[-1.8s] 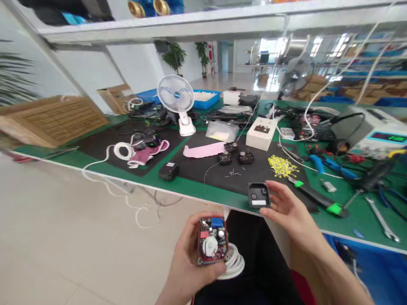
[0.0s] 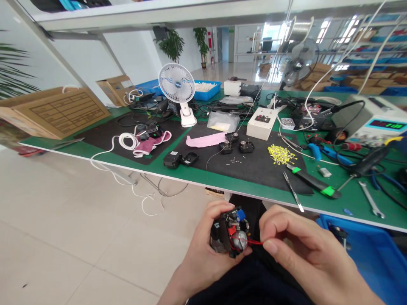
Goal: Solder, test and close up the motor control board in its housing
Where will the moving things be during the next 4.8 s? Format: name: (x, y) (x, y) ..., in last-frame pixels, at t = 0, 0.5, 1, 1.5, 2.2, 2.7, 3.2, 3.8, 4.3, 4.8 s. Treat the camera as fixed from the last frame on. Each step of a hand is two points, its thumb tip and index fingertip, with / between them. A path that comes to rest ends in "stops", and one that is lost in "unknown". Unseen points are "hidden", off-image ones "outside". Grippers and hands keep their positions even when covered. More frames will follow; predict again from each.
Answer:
motor control board assembly with coiled white cable: (233, 233) (217, 218) (217, 217) (229, 217) (243, 223) (214, 207) (190, 200) (208, 201) (242, 215) (252, 215)
thin red gasket ring: (253, 242) (262, 181) (263, 160) (260, 164) stops
tiny black plastic part: hidden hidden hidden hidden (254, 220) (281, 188) (264, 165) (259, 164) stops
grey plastic valve body: hidden hidden hidden hidden hidden hidden (209, 213) (228, 212) (229, 218) (230, 223)
left hand: (249, 251)/(231, 211) (232, 229)/(212, 202) (231, 238)/(212, 200) (245, 241)/(225, 199) (251, 235)/(236, 204) (228, 219)/(208, 190) (170, 206)/(200, 186) (200, 213)/(206, 185) (247, 242)/(237, 193) (268, 247)/(245, 191)
right hand: (266, 239)/(267, 248) (272, 169)/(272, 173) (266, 151)/(267, 154) (269, 193)/(266, 189) (256, 220)/(258, 221) (283, 192)/(285, 189) (266, 168)/(265, 165) (260, 166)/(260, 165) (249, 207)/(244, 202) (258, 205)/(259, 205)

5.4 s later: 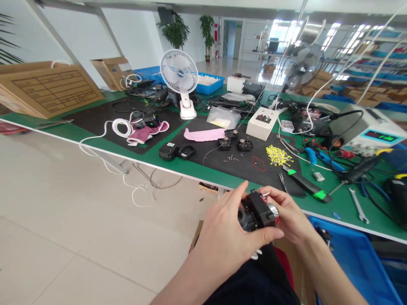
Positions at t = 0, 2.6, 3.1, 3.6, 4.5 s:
motor control board assembly with coiled white cable: (262, 211) hidden hidden (255, 176) (244, 169)
deep black housing with white label: (169, 151) (167, 148) (167, 147) (167, 145) (223, 179)
grey plastic valve body: (245, 218) hidden hidden (243, 185) hidden
left hand: (283, 233)/(248, 182) (172, 154)/(163, 147) (173, 151)/(164, 147) (171, 150)/(163, 145) (228, 191)/(219, 169)

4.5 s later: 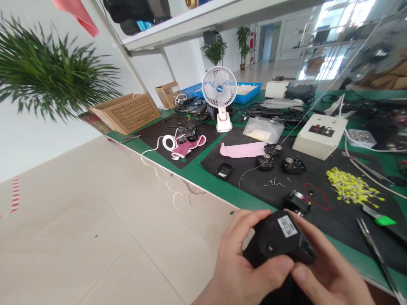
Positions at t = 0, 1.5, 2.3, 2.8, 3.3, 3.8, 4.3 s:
deep black housing with white label: (280, 236) (229, 233) (263, 265) (262, 272) (199, 171) (205, 166) (210, 168)
black base with silver motor: (304, 249) (283, 263) (276, 262) (271, 257) hidden hidden hidden
left hand: (290, 263)/(270, 215) (208, 215)/(235, 210) (240, 262)/(250, 223) (253, 281)/(245, 230) (203, 173)/(190, 164) (206, 172)/(191, 160) (295, 217)/(297, 187)
right hand: (293, 262)/(292, 224) (278, 278)/(284, 238) (259, 294)/(279, 237) (254, 284)/(265, 229) (328, 261)/(335, 250) (317, 247)/(313, 241) (351, 213)/(334, 211)

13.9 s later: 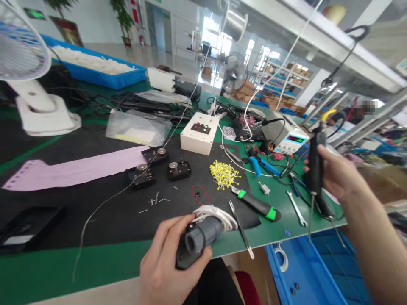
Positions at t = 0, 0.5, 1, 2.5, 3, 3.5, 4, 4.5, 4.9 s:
motor control board assembly with coiled white cable: (189, 241) (188, 245) (191, 245) hidden hidden (181, 241) (188, 265) (227, 304) (228, 271)
grey plastic valve body: (203, 235) (200, 232) (203, 234) hidden (282, 186) stops

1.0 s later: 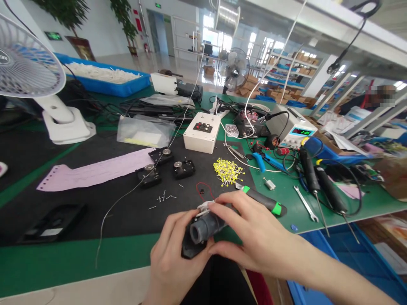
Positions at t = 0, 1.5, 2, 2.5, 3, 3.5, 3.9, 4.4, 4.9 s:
motor control board assembly with coiled white cable: (194, 237) hidden hidden (185, 234) (189, 255) (225, 290) (227, 261) (209, 258) (205, 254)
grey plastic valve body: (206, 227) hidden (288, 181) stops
right hand: (216, 247)/(211, 211) (271, 184)/(273, 183) (254, 119)/(259, 118) (246, 152)/(247, 149) (215, 229)/(212, 216) (222, 283)/(219, 268) (244, 271)/(231, 253) (206, 291)/(219, 230) (190, 284)/(223, 236)

